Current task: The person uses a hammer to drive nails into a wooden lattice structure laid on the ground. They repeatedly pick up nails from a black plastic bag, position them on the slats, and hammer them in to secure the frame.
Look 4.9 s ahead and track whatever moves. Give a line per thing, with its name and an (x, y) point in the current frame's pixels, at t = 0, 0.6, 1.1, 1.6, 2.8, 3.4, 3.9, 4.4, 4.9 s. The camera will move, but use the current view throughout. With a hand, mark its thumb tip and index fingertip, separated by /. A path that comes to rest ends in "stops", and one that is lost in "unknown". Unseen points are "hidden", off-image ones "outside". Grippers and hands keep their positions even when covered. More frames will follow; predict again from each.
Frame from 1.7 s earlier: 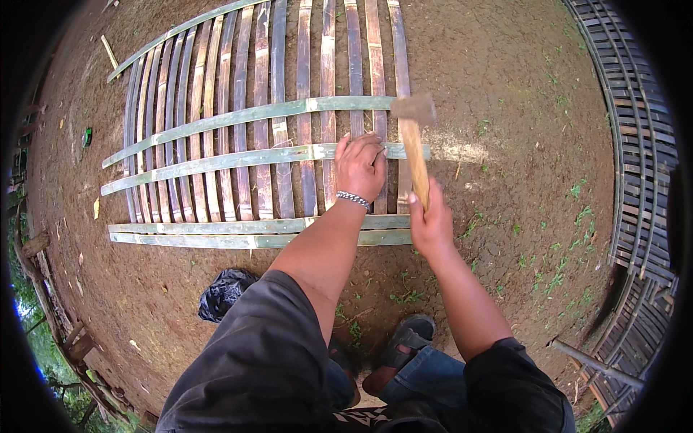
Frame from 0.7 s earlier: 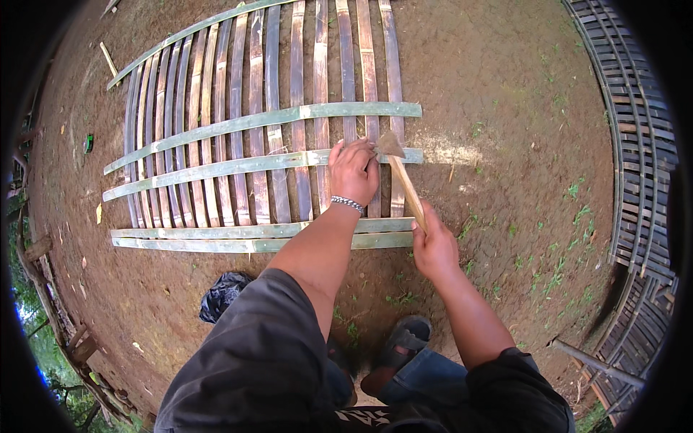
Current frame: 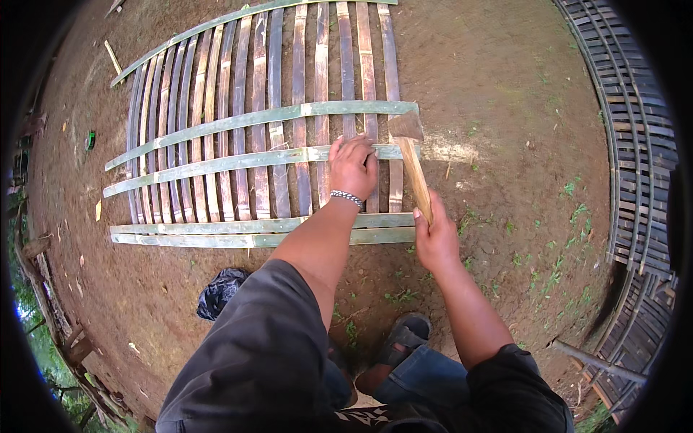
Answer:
wooden-handled hatchet: (414, 165) (420, 178) (413, 178) (403, 175) (401, 175) (437, 166) (403, 174) (431, 185) (411, 183)
left hand: (374, 153)/(371, 151) (350, 109)/(335, 88) (353, 121)/(344, 98) (353, 118)/(345, 96) unknown
right hand: (418, 214)/(427, 188) (424, 229)/(433, 205) (419, 223)/(426, 196) (419, 218)/(423, 192) (422, 221)/(425, 191) (422, 208)/(431, 178) (418, 222)/(424, 194) (423, 223)/(438, 199) (413, 230)/(426, 204)

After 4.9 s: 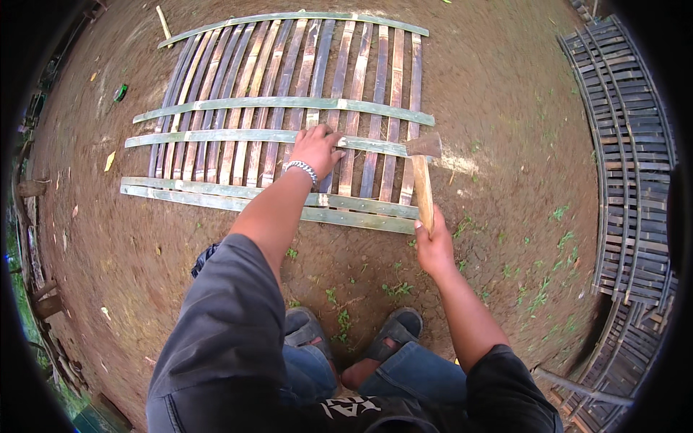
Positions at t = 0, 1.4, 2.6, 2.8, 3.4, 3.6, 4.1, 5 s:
wooden-handled hatchet: (422, 182) (397, 182) (514, 245) (504, 225) (426, 185) (425, 183) (458, 181) (466, 74)
bamboo lattice panel: (295, 117) (295, 117) (295, 117) (295, 117) (280, 115) (273, 117) (268, 122) (279, 99)
right hand: (420, 224)/(433, 203) (414, 221)/(419, 200) (525, 279)/(531, 263) (513, 265)/(521, 255) (409, 205)/(415, 209) (412, 199)/(416, 200) (433, 199)/(434, 199) (450, 88)/(449, 93)

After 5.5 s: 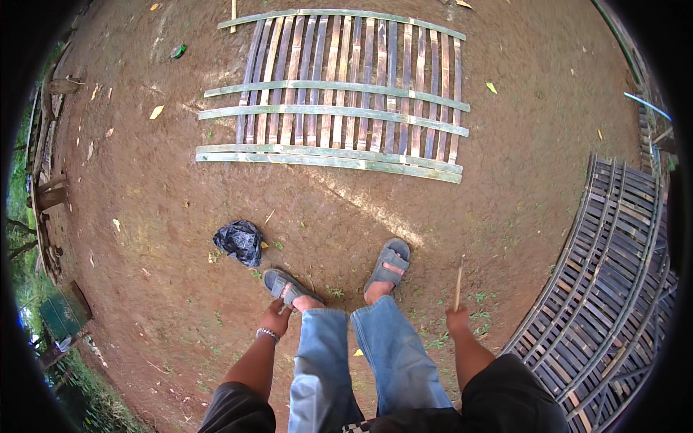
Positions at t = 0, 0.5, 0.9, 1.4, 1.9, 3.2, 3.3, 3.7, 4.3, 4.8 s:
wooden-handled hatchet: (459, 286) (447, 252) (425, 259) (398, 265) (388, 273) (252, 232) (254, 231) (271, 185) (329, 37) (320, 146)
black plastic bag of nails: (239, 241) (239, 241) (239, 241) (239, 241) (239, 241) (245, 242) (245, 245) (251, 217) (280, 48) (280, 42)
left hand: (291, 306)/(281, 300) (261, 275)/(256, 272) (243, 245)/(241, 241) (255, 249)/(256, 248) (244, 250)/(243, 250) (237, 245)/(236, 247) (239, 250)/(237, 254) (233, 210)/(233, 216) (243, 59)/(243, 63) (227, 94)/(226, 93)
right hand: (448, 308)/(452, 309) (437, 281)/(442, 281) (418, 291)/(422, 291) (394, 294)/(398, 295) (382, 297)/(387, 297) (246, 255)/(252, 255) (249, 257)/(253, 257) (260, 215)/(266, 215) (307, 48)/(318, 57) (299, 163)/(309, 160)

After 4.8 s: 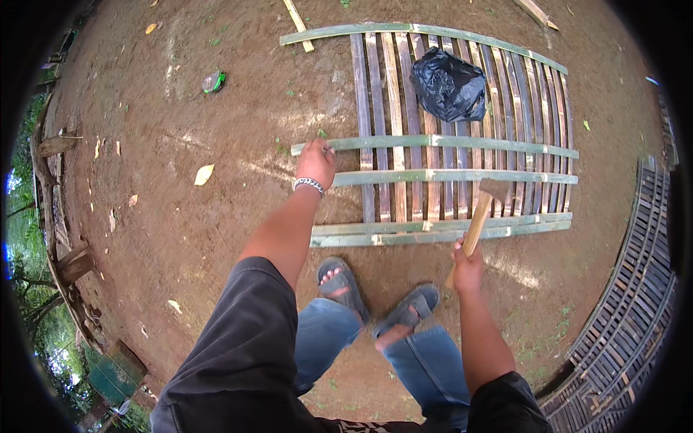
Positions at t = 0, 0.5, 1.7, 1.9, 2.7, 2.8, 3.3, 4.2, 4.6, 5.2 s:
wooden-handled hatchet: (478, 221) (459, 163) (421, 105) (422, 101) (427, 112) (432, 111) (435, 116) (434, 146) (426, 176) (416, 174)
left hand: (332, 150)/(327, 147) (373, 115)/(372, 111) (367, 120)/(363, 118) (359, 119)/(354, 118) (379, 130)/(374, 127) (377, 131)/(373, 128) (389, 149)/(385, 147) stops
right hand: (457, 243)/(463, 234) (429, 189)/(433, 183) (412, 131)/(413, 131) (413, 130)/(415, 130) (425, 141)/(429, 141) (426, 140)/(429, 141) (426, 141)/(427, 143) (424, 177)/(428, 174) (424, 213)/(431, 197) (422, 209)/(427, 188)

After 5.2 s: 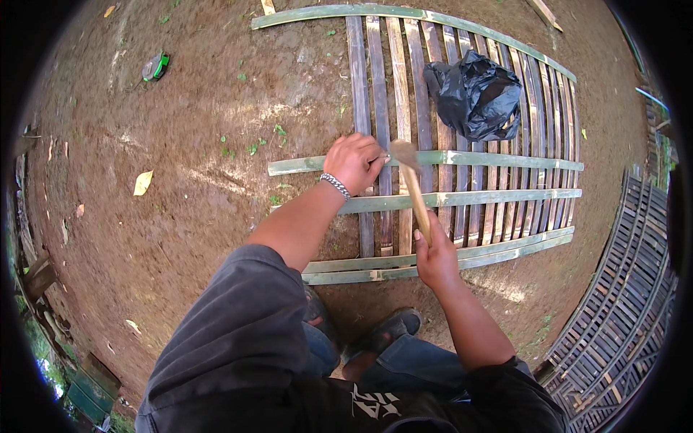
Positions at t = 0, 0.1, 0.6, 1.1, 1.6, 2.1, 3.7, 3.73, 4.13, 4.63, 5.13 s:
wooden-handled hatchet: (414, 191) (412, 192) (417, 191) (419, 185) (416, 191) (414, 189) (424, 185) (409, 187) (469, 211) (469, 238) (465, 236)
left hand: (381, 160)/(377, 157) (381, 160)/(376, 158) (382, 160)/(375, 159) (381, 160)/(375, 159) (380, 160)/(376, 157) (364, 131)/(359, 103) (361, 135)/(358, 104) (361, 135)/(358, 104) (365, 127)/(359, 101) (433, 79)/(433, 77) (446, 85)/(444, 83)
right hand: (419, 236)/(427, 209) (418, 236)/(426, 210) (421, 237)/(429, 210) (423, 236)/(432, 207) (425, 237)/(433, 209) (425, 235)/(430, 206) (425, 230)/(430, 203) (423, 232)/(427, 206) (450, 247)/(462, 231) (440, 266)/(453, 252) (438, 269)/(450, 254)

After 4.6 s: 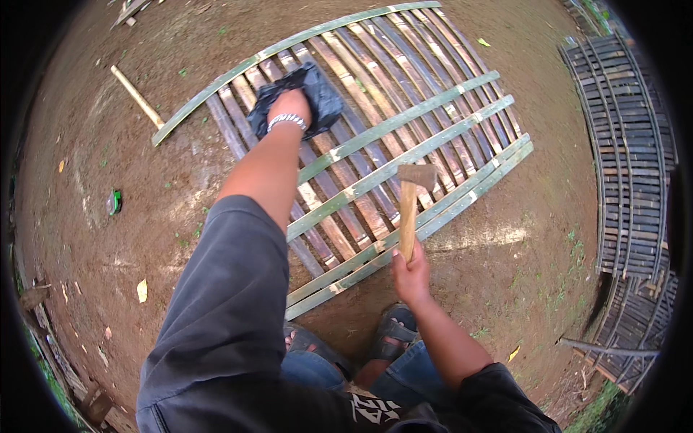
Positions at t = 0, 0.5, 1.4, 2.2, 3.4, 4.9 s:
wooden-handled hatchet: (408, 211) (404, 212) (385, 192) (336, 197) (337, 198) (350, 182)
left hand: (296, 103)/(298, 101) (304, 101)/(305, 99) (305, 173)/(302, 172) (306, 181)/(303, 182) (306, 182)/(304, 183) (289, 165)/(286, 140)
right hand: (393, 251)/(403, 232) (393, 255)/(402, 235) (373, 233)/(378, 220) (358, 233)/(355, 206) (360, 231)/(355, 204) (370, 221)/(363, 195)

